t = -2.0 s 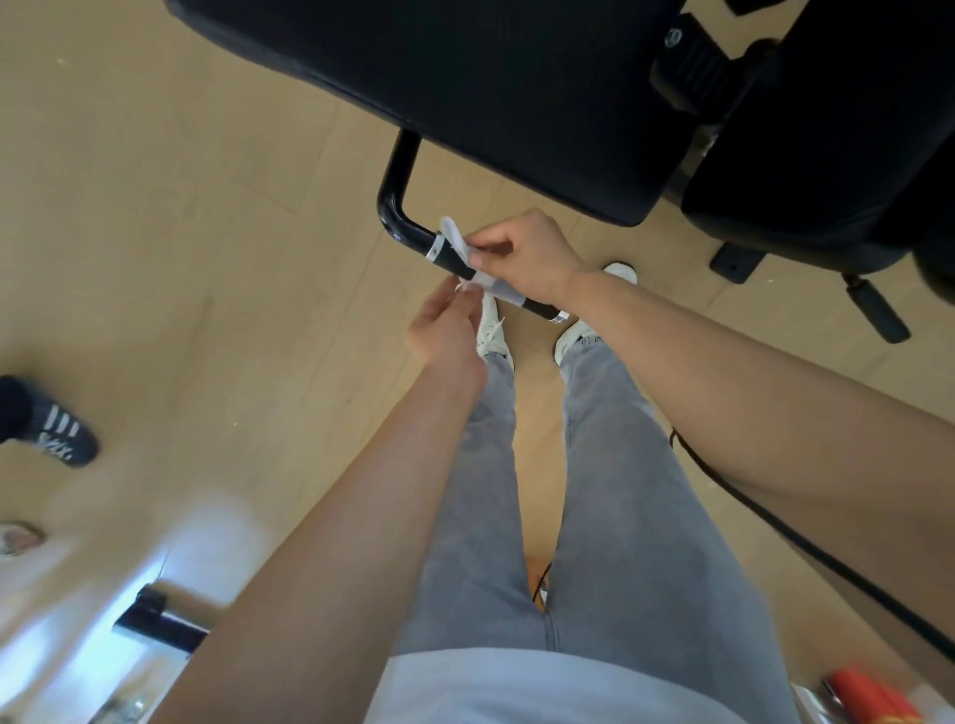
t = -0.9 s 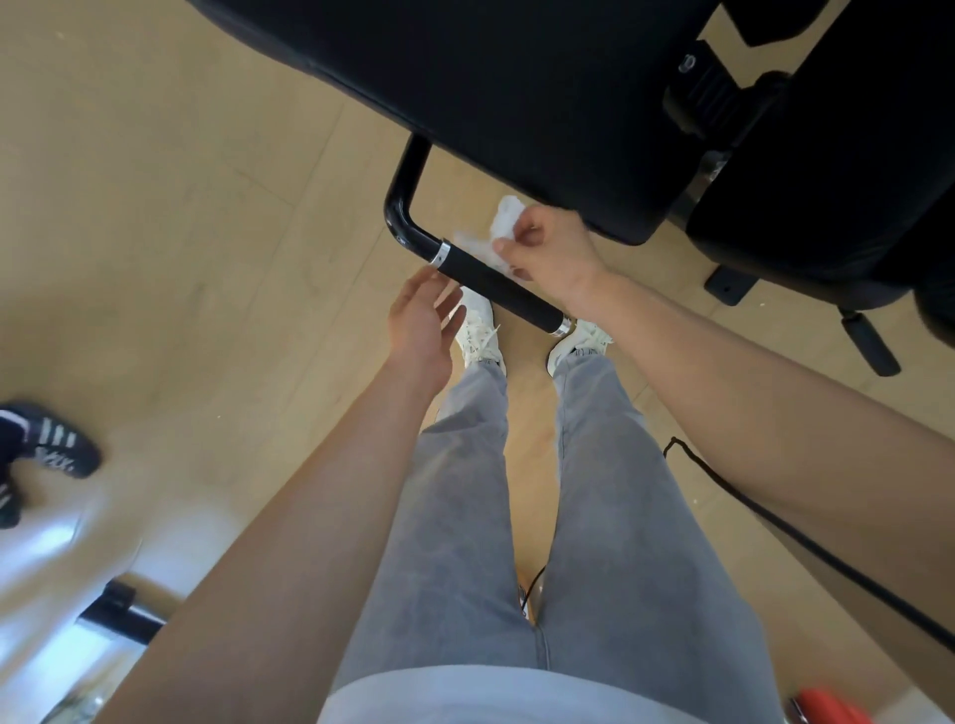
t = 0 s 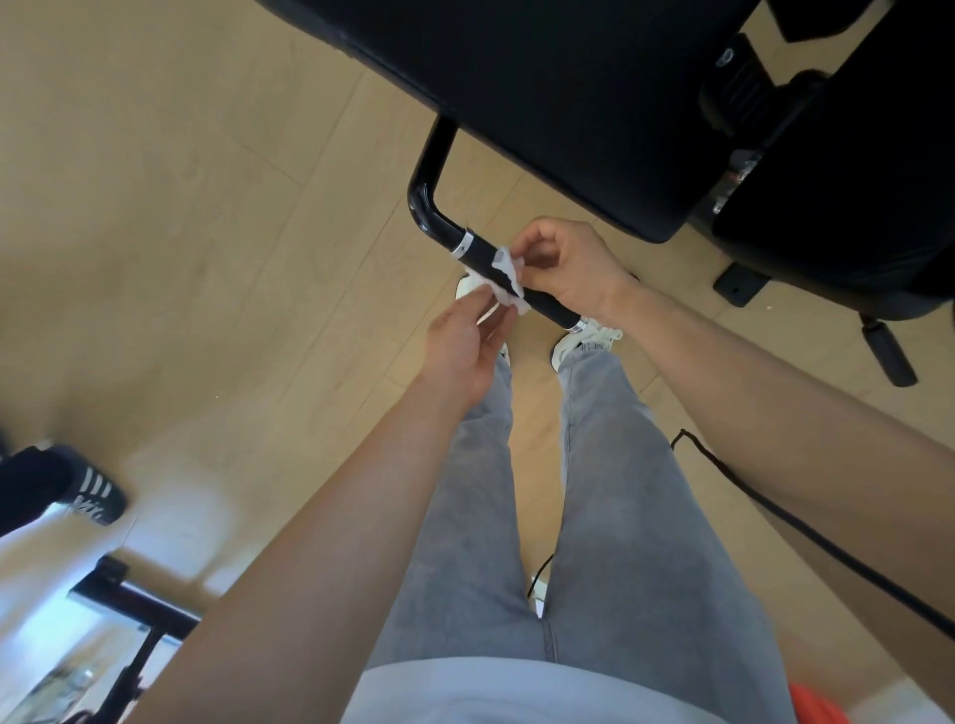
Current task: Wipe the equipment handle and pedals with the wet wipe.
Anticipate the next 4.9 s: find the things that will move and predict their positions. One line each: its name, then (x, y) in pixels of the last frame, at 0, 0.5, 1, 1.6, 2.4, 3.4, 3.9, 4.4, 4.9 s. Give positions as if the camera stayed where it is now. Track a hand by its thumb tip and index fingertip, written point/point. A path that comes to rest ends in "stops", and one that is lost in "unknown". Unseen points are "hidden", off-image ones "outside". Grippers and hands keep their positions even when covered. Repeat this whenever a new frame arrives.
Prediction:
white wet wipe: (504, 279) (464, 244) (534, 296) (556, 305) (463, 252) outside outside outside outside
left hand: (497, 295)/(504, 290) (471, 254)/(462, 264) (527, 296)/(518, 297) (558, 305)/(547, 314) (466, 265)/(468, 280) outside outside outside outside
right hand: (513, 277)/(516, 262) (471, 258)/(476, 235) (539, 302)/(545, 284) (561, 313)/(563, 297) (487, 258)/(487, 244) outside outside outside outside

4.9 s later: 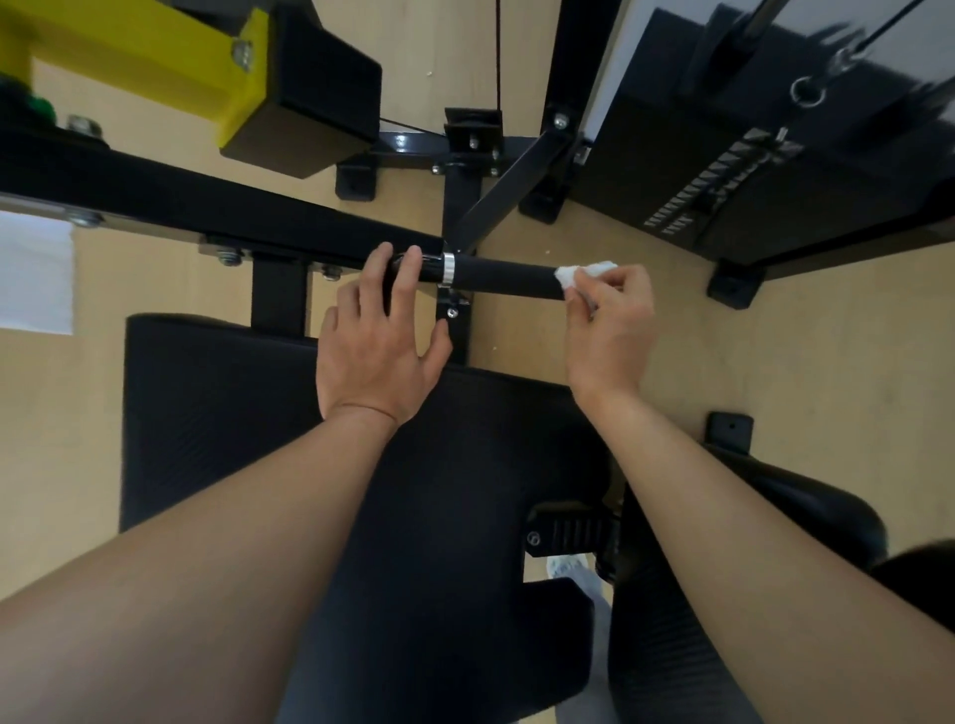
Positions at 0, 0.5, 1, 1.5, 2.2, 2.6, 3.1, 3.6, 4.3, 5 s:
white wet wipe: (582, 275) (551, 263) (496, 266) (568, 337) (505, 300) (464, 290) (479, 258) (465, 298) (597, 270) (509, 263)
right hand: (573, 286)/(579, 278) (549, 278)/(551, 272) (494, 280)/(498, 258) (579, 332)/(585, 328) (576, 278)/(516, 287) (533, 268)/(472, 272) (546, 269)/(481, 263) (540, 284)/(473, 285) (578, 323)/(592, 274) (489, 333)/(493, 266)

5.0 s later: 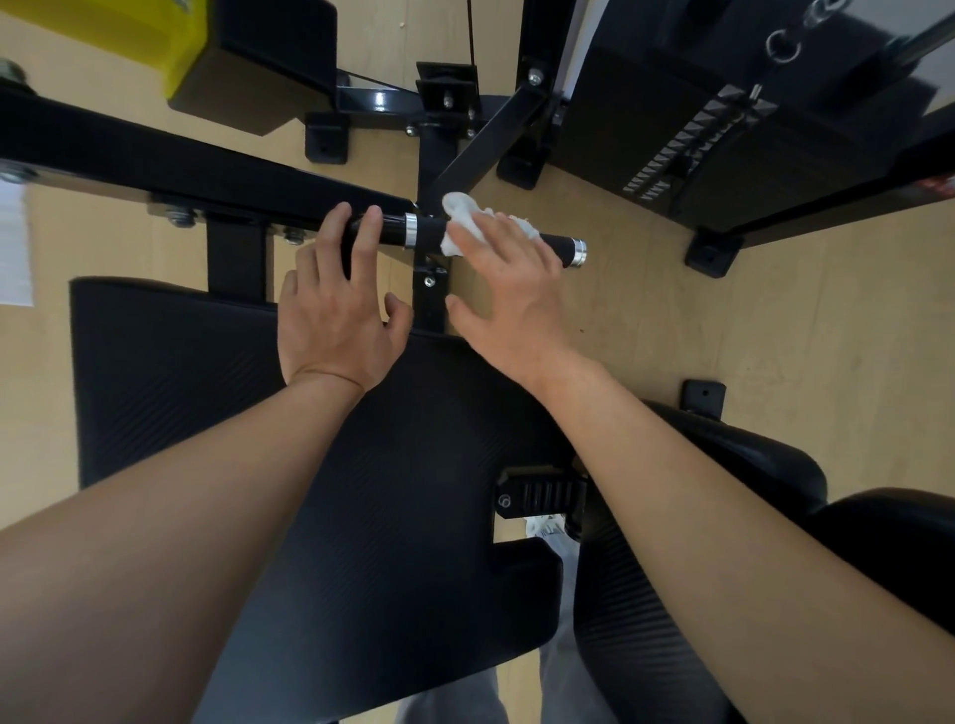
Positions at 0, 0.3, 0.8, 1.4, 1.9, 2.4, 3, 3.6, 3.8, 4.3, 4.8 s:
white wet wipe: (475, 224) (520, 224) (523, 274) (431, 359) (436, 380) (448, 429) (410, 487) (387, 502) (379, 499) (409, 396) (448, 455)
left hand: (390, 294)/(359, 212) (388, 293)/(360, 210) (379, 285)/(359, 212) (344, 454)/(288, 405) (357, 451)/(288, 403) (354, 450)/(292, 404) (409, 489)/(406, 483) (310, 493)/(295, 477) (354, 528)/(364, 482) (401, 450)/(379, 380) (437, 532)/(416, 466)
right hand: (455, 298)/(458, 228) (500, 280)/(509, 217) (529, 293)/(525, 265) (414, 434)/(417, 365) (402, 447)/(412, 379) (469, 440)/(453, 422) (439, 466)/(438, 455) (481, 460)/(470, 449) (412, 527)/(395, 480) (423, 445)/(437, 379) (465, 495)/(474, 436)

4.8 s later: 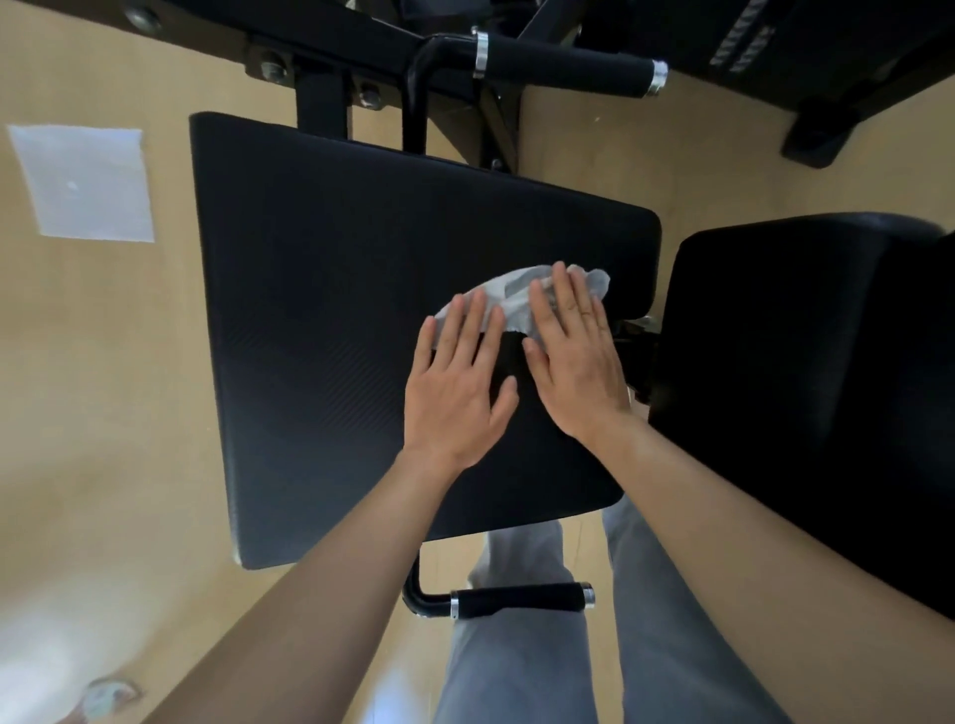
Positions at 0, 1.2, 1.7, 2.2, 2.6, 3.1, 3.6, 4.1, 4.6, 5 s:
white wet wipe: (518, 297) (508, 274) (464, 262) (451, 273) (389, 185) (425, 306) (288, 165) (327, 188) (356, 326) (371, 382)
left hand: (507, 371)/(487, 307) (488, 340)/(468, 278) (442, 312)/(401, 253) (446, 326)/(417, 267) (394, 221)/(355, 164) (428, 350)/(389, 296) (272, 181)/(228, 132) (324, 204)/(290, 148) (358, 369)/(316, 319) (375, 416)/(331, 367)
right hand: (534, 336)/(543, 281) (520, 324)/(522, 263) (486, 319)/(476, 254) (475, 312)/(456, 256) (418, 235)/(399, 170) (465, 352)/(445, 296) (334, 223)/(307, 156) (377, 253)/(355, 184) (404, 361)/(377, 296) (420, 421)/(398, 362)

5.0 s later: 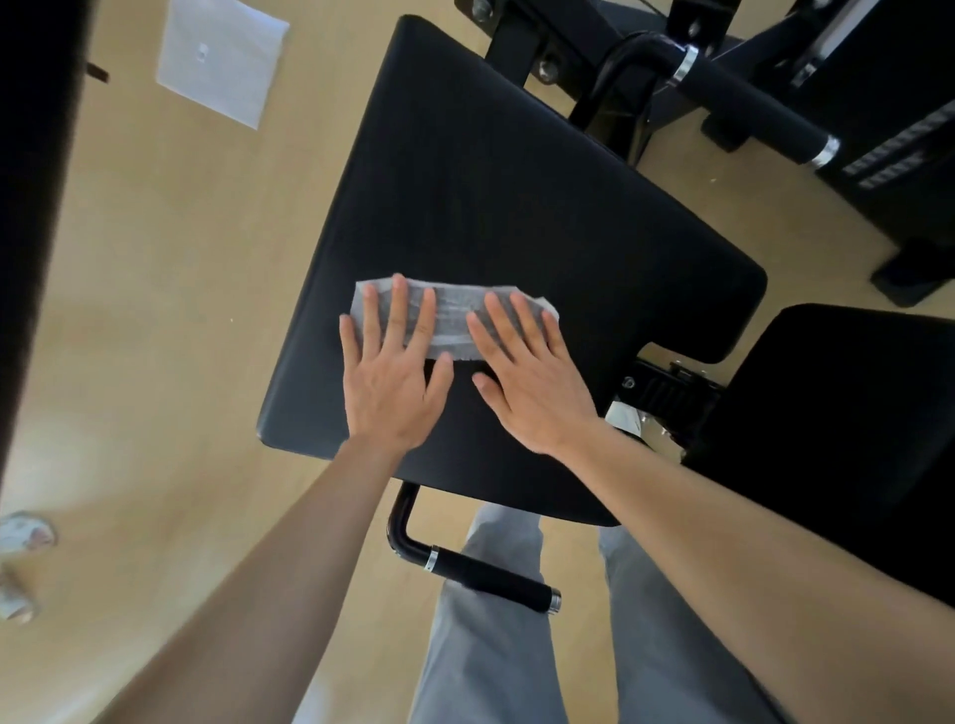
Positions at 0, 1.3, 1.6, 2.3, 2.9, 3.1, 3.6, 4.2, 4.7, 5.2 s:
white wet wipe: (452, 319) (435, 309) (514, 419) (395, 401) (494, 468) (486, 456) (522, 502) (534, 481) (584, 458) (567, 494)
left hand: (444, 351)/(422, 291) (421, 340)/(395, 282) (496, 453)/(492, 391) (376, 427)/(361, 367) (482, 483)/(482, 470) (493, 490)/(469, 476) (491, 515)/(485, 517) (491, 482)/(513, 461) (558, 491)/(574, 436) (523, 526)/(549, 474)
right hand: (480, 373)/(483, 312) (461, 359)/(468, 295) (521, 477)/(548, 418) (415, 449)/(430, 393) (542, 485)/(558, 455) (524, 467)/(540, 437) (551, 518)/(547, 535) (564, 493)/(571, 463) (563, 490)/(602, 452) (535, 523)/(573, 487)

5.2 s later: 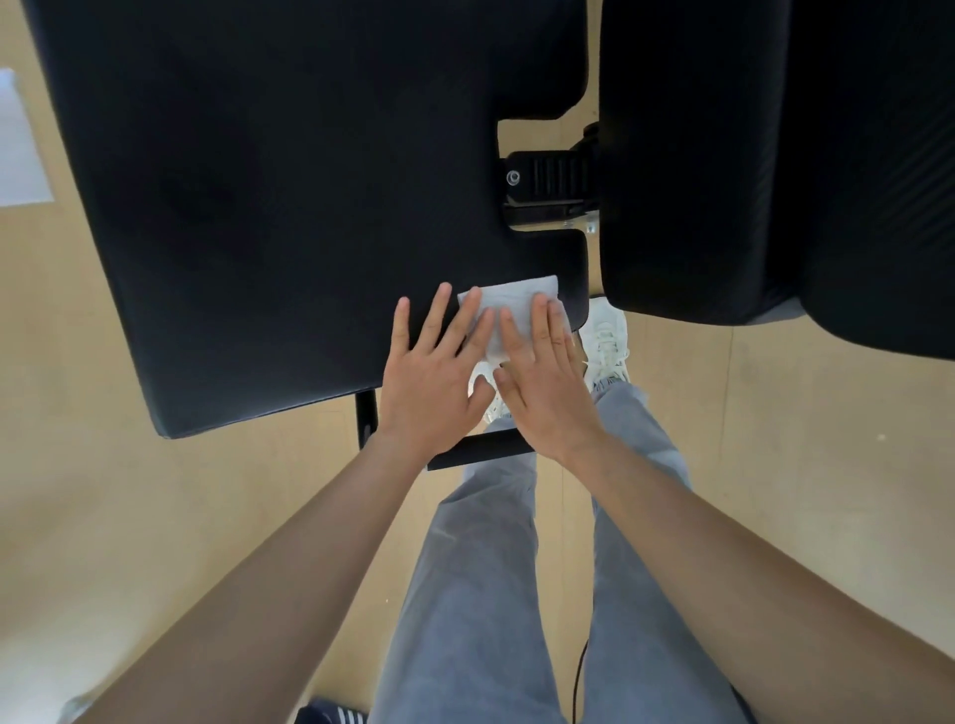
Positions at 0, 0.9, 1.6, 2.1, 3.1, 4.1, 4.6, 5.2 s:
white wet wipe: (512, 315) (430, 325) (305, 360) (335, 352) (332, 360) (270, 308) (397, 238) (449, 149)
left hand: (487, 370)/(485, 307) (406, 396)/(380, 333) (339, 432)/(292, 372) (369, 428)/(330, 363) (358, 430)/(320, 372) (319, 365)/(260, 321) (420, 299)/(384, 242) (418, 161)/(429, 137)
right hand: (501, 364)/(514, 305) (458, 364)/(437, 316) (358, 404)/(325, 355) (390, 397)/(366, 345) (400, 397)/(361, 355) (349, 346)/(308, 298) (455, 300)/(438, 236) (478, 235)/(475, 196)

